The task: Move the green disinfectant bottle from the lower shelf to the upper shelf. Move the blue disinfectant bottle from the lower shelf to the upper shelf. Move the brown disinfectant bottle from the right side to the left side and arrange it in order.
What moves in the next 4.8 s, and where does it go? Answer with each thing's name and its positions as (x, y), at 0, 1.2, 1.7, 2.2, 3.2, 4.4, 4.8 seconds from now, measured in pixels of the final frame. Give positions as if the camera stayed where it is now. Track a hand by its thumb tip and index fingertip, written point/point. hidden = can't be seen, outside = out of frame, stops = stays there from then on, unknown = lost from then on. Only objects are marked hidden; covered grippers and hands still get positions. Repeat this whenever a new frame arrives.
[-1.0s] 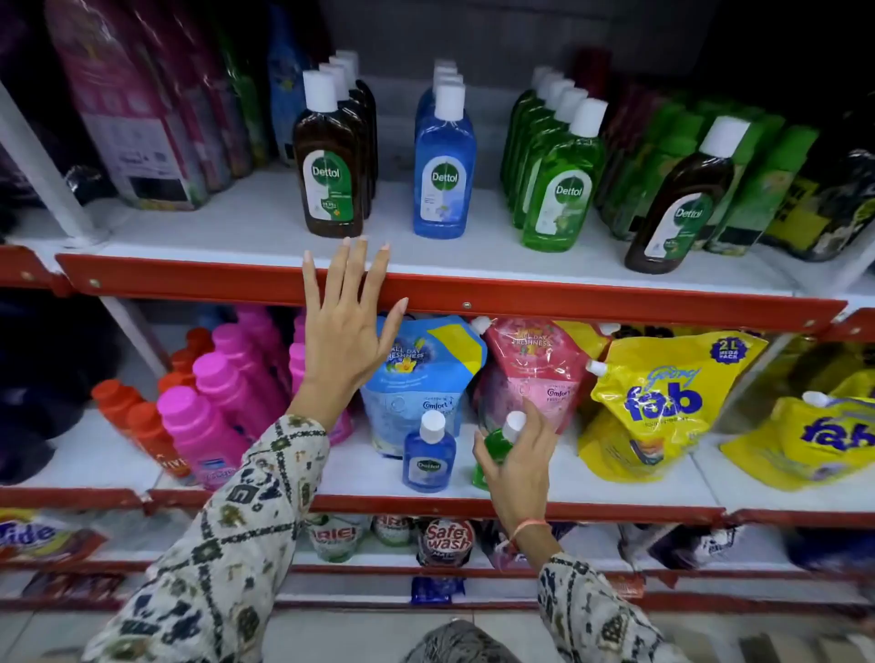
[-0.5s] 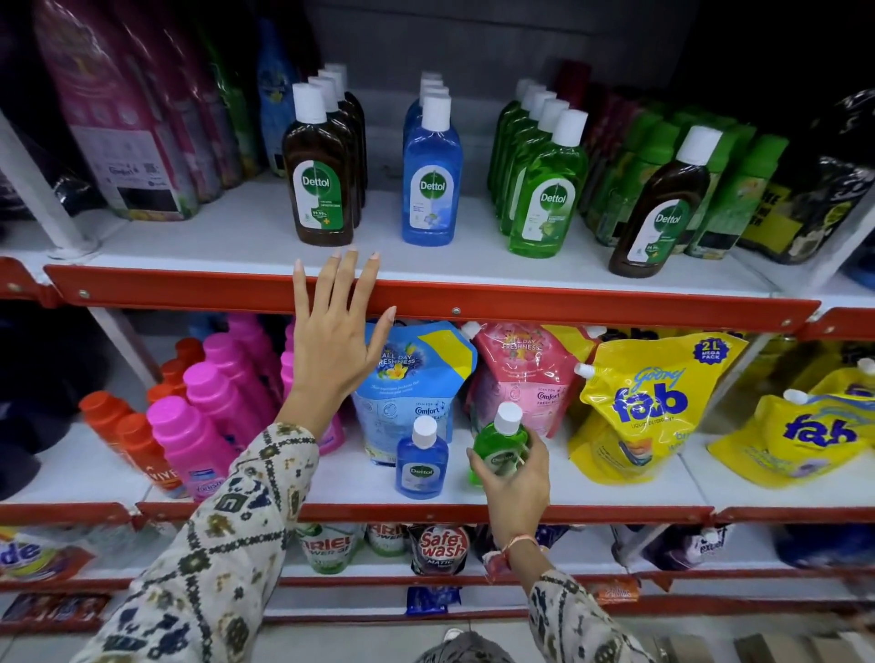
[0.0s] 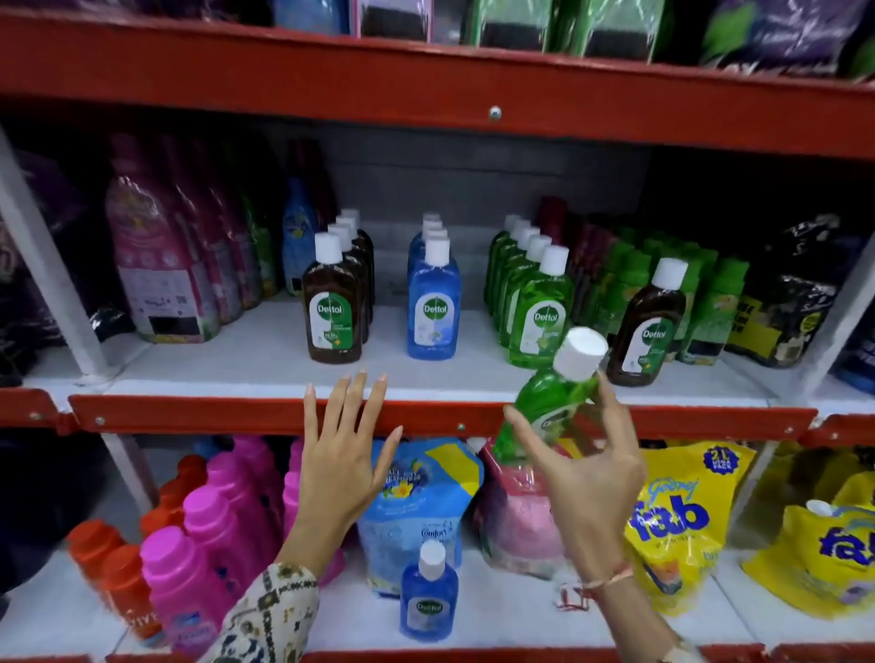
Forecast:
green Dettol bottle: (550, 399) (552, 332) stops
blue Dettol bottle: (428, 596) (428, 596) (430, 587) (433, 563) (440, 327) stops
brown Dettol bottle: (647, 329) (647, 329) (647, 329) (647, 329) (647, 329) (650, 328) (568, 315)
left hand: (394, 429)/(377, 379) (392, 424)/(376, 376) (390, 421)/(375, 376) (395, 429)/(380, 378) (392, 434)/(384, 381) (397, 432)/(384, 386) (346, 426)/(333, 378)
right hand: (511, 417)/(590, 364) (536, 355)/(597, 327) (393, 596)/(463, 568) (400, 583)/(448, 560) (419, 329)/(453, 308) (613, 339)/(678, 340) (522, 327)/(593, 317)

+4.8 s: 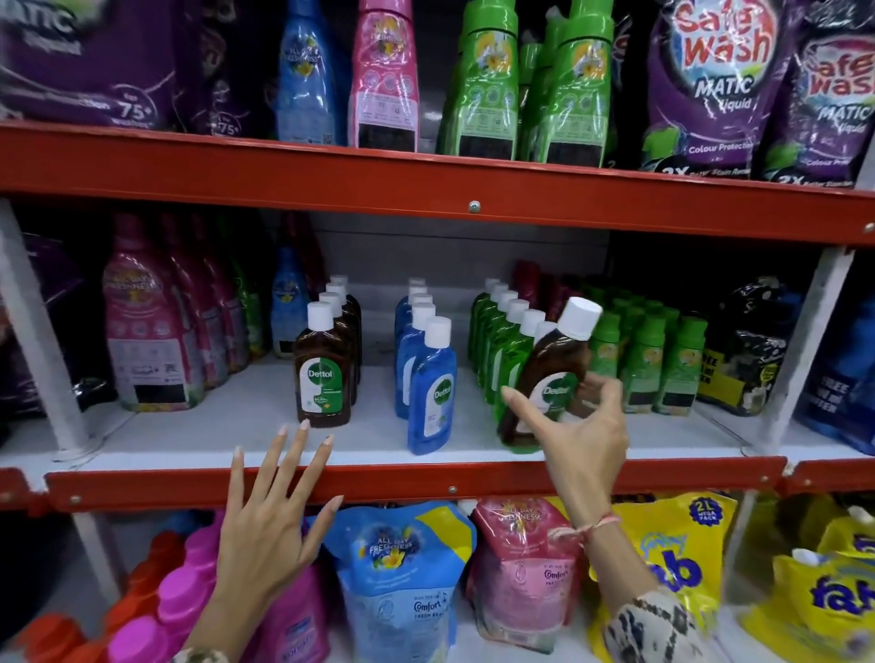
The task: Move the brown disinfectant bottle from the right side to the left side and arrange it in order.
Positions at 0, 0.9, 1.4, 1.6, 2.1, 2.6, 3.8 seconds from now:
brown Dettol bottle: (550, 379) (320, 385) stops
left hand: (337, 496)/(323, 445) (286, 490)/(274, 436) (267, 431)/(267, 390) (239, 400)/(292, 390) (220, 387)/(288, 391) (282, 400)/(347, 401) (363, 377)/(396, 390)
right hand: (507, 391)/(572, 379) (273, 400)/(344, 388) (344, 367)/(341, 382) (360, 351)/(326, 407) (356, 360)/(345, 408) (480, 373)/(447, 390) (474, 369)/(442, 415)

